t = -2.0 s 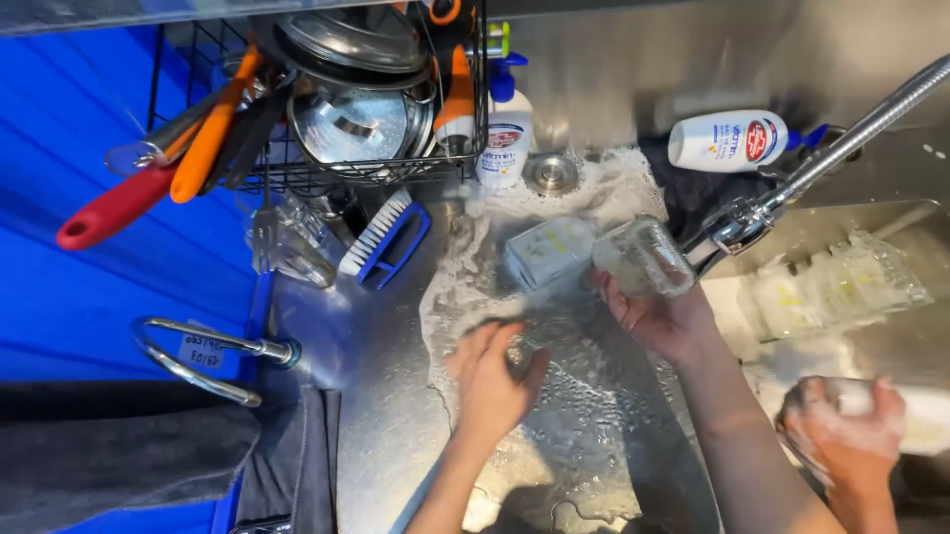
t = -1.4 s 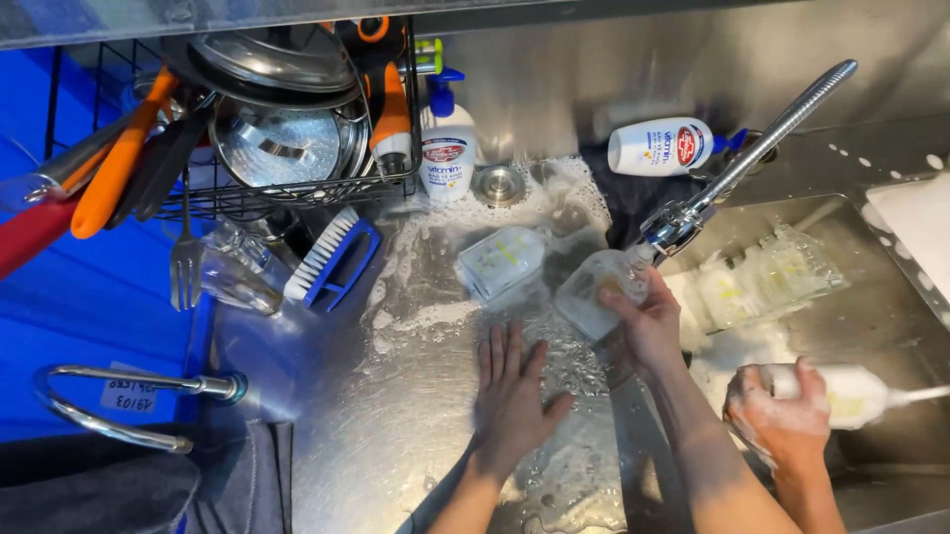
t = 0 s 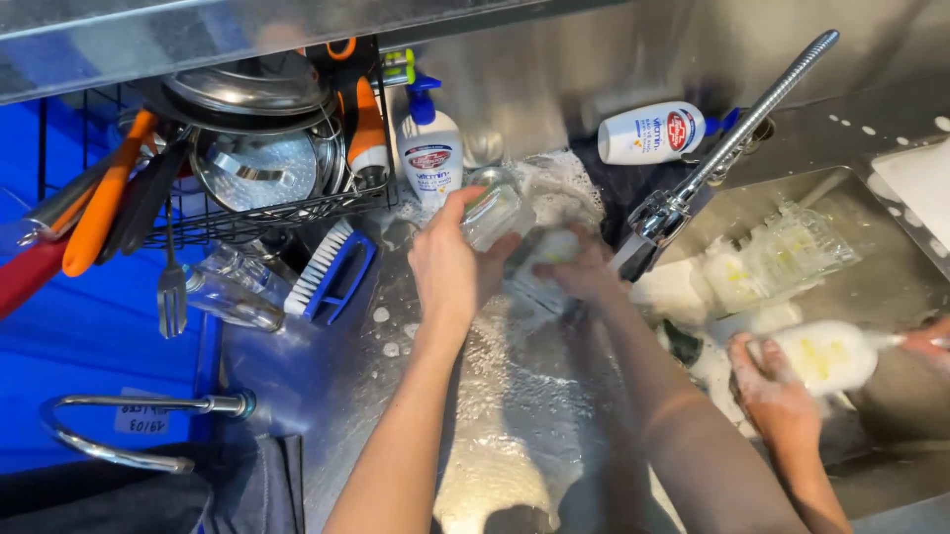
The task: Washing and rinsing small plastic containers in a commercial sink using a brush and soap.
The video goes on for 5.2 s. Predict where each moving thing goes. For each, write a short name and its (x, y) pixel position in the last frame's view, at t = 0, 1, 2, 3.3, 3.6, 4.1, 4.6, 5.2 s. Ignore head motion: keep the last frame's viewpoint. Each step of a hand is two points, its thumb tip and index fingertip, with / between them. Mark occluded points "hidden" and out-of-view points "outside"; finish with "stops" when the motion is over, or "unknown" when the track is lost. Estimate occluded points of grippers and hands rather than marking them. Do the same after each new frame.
clear flat bottle with yellow label: (494, 212) (466, 280) stops
clear flat bottle with yellow label: (546, 267) (590, 291) (573, 288) (589, 269) (587, 236) (586, 283) (586, 288) (568, 289)
left hand: (510, 241)/(485, 196) (507, 330)/(469, 286) (559, 387)/(544, 355) (561, 383)/(552, 355) (545, 421)/(519, 366) (590, 416)/(553, 344) (542, 376)/(543, 357) (536, 407)/(523, 374)
right hand: (530, 273)/(560, 231) (601, 275)/(672, 269) (571, 288)/(593, 267) (591, 259)/(555, 257) (597, 224)/(554, 234) (592, 272)/(603, 259) (583, 280)/(602, 254) (584, 263)/(579, 263)

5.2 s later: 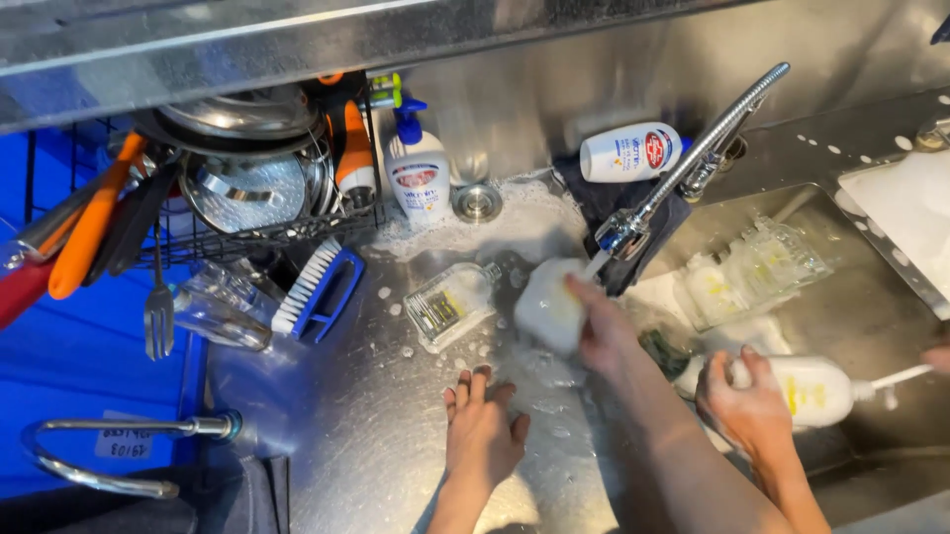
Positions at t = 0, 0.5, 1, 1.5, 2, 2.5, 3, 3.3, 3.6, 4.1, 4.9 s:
clear flat bottle with yellow label: (552, 304) (541, 295) (554, 239) (553, 216) (555, 219) (559, 307) (564, 297) (571, 292) (537, 301) (536, 286) (566, 266)
right hand: (569, 278)/(565, 278) (555, 272)/(539, 272) (560, 243)/(538, 232) (554, 226)/(523, 220) (560, 230)/(525, 228) (565, 294)/(572, 273) (567, 285)/(581, 268) (582, 276)/(599, 260) (549, 267)/(529, 272) (556, 262)/(545, 264) (574, 270)/(542, 269)

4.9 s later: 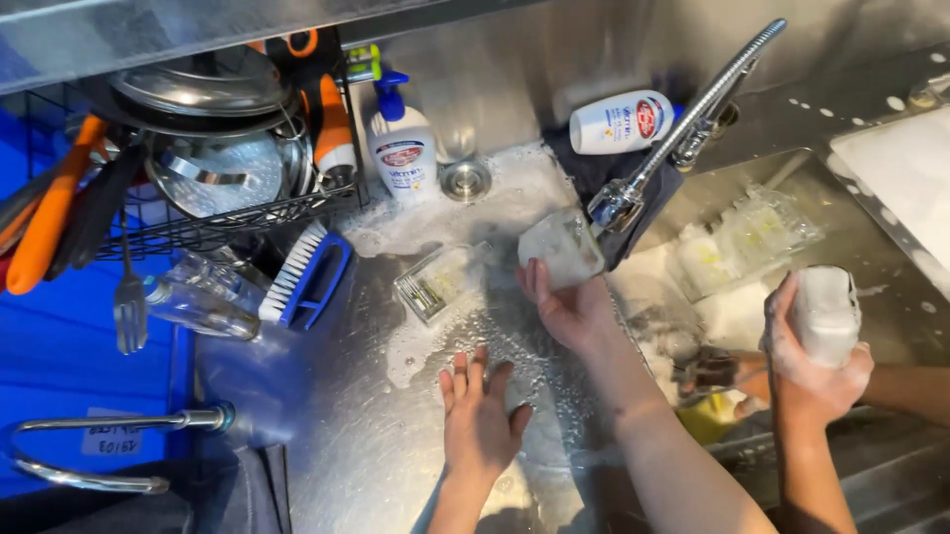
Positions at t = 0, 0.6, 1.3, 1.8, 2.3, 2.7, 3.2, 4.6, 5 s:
clear flat bottle with yellow label: (560, 249) (579, 248) (556, 278) (567, 276) (540, 303) (527, 292) (553, 254) (576, 233) (578, 289)
left hand: (529, 412)/(510, 367) (491, 413)/(470, 373) (566, 432)/(557, 392) (517, 435)/(500, 390) (516, 445)/(500, 392) (522, 446)/(503, 394) (522, 432)/(507, 389) (573, 459)/(566, 401) (456, 343)/(445, 307)
right hand: (569, 253)/(536, 253) (582, 242)/(551, 245) (561, 273)/(578, 242) (578, 266)/(591, 245) (554, 279)/(549, 270) (537, 261)/(524, 267) (558, 242)/(529, 251) (579, 224)/(536, 258) (584, 263)/(592, 248)

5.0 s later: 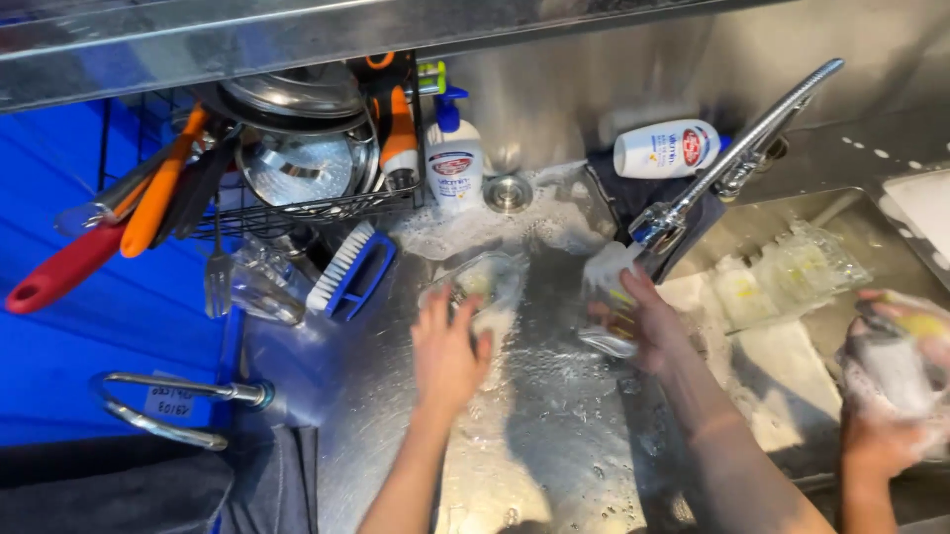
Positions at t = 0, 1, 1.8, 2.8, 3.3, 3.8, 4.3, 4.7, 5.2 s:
clear flat bottle with yellow label: (478, 286) (480, 277) (480, 277) (543, 267) (598, 286) (600, 291) (591, 279) (570, 269) (589, 265)
clear flat bottle with yellow label: (613, 301) (594, 294) (578, 299) (478, 301) (498, 310) (501, 307) (488, 307) stops
left hand: (490, 340)/(482, 305) (495, 358)/(476, 317) (513, 335)/(510, 326) (468, 275)/(472, 267) (505, 306)/(496, 282) (514, 345)/(524, 312) (534, 365)/(527, 326) (575, 407)/(562, 371) (575, 410)/(567, 382)
right hand: (621, 275)/(630, 262) (608, 285)/(613, 269) (590, 271)/(573, 284) (525, 304)/(556, 243) (599, 279)/(628, 266) (601, 285)/(622, 263) (607, 261)/(609, 260) (592, 247)/(571, 257) (598, 253)/(568, 256)

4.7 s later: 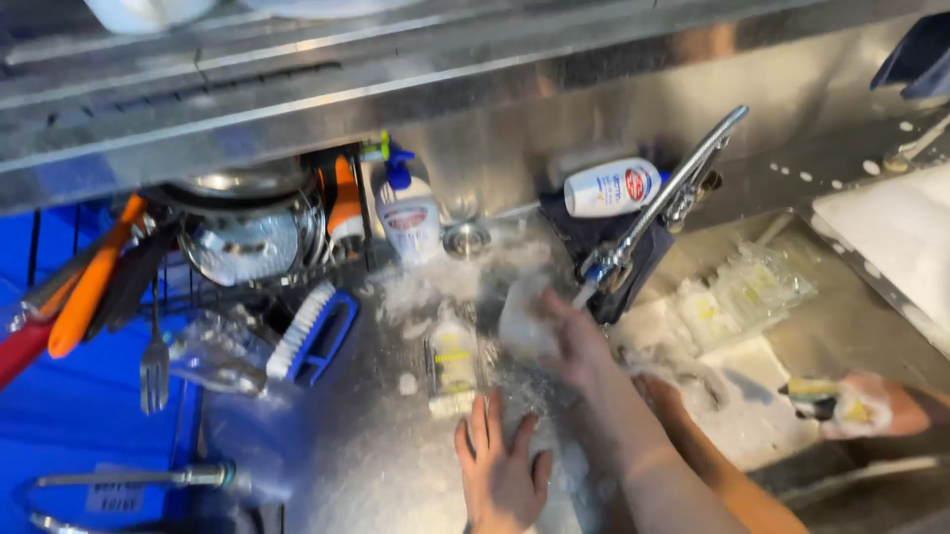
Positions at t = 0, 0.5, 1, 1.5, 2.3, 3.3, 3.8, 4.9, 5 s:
clear flat bottle with yellow label: (527, 314) (545, 309) (553, 291) (545, 332) (563, 324) (557, 334) (540, 313) (445, 299) (440, 290)
left hand: (548, 453)/(531, 417) (550, 455)/(540, 426) (544, 454)/(536, 426) (551, 457)/(538, 429) (569, 351)/(548, 328) (527, 453)/(529, 436) (516, 427)/(519, 411) (441, 271)/(459, 290) (436, 270)/(456, 293)
right hand: (548, 290)/(529, 300) (554, 295)/(527, 299) (553, 287)/(526, 297) (555, 321)/(562, 306) (579, 281)/(574, 277) (565, 326)/(573, 302) (552, 298)/(545, 296) (426, 380)/(448, 339) (424, 383)/(459, 325)

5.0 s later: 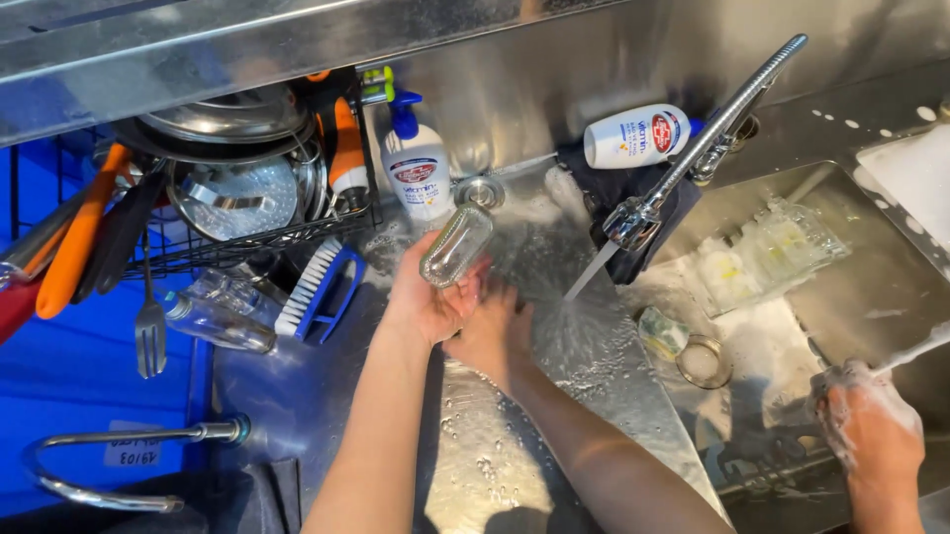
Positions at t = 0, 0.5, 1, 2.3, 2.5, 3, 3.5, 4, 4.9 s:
clear flat bottle with yellow label: (456, 246) (497, 300) (506, 368) (501, 362) (501, 359) (501, 367) (477, 335) (471, 329) (465, 331)
clear flat bottle with yellow label: hidden (568, 293) (576, 294) (546, 257) (564, 239) (572, 235) (579, 295) (579, 294) (592, 268)
left hand: (451, 225)/(472, 250) (486, 278)/(494, 290) (511, 351)/(478, 328) (537, 395)/(514, 360) (535, 394)/(514, 362) (539, 392)/(514, 358) (504, 369)/(487, 340) (496, 364)/(482, 336) (507, 350)/(491, 318)
right hand: (437, 342)/(473, 283) (569, 263)/(596, 255) (586, 278)/(601, 259) (565, 248)/(550, 245) (572, 262)/(547, 245) (566, 244)/(551, 241) (584, 283)/(594, 260) (590, 285)/(597, 269) (619, 249)/(587, 245)

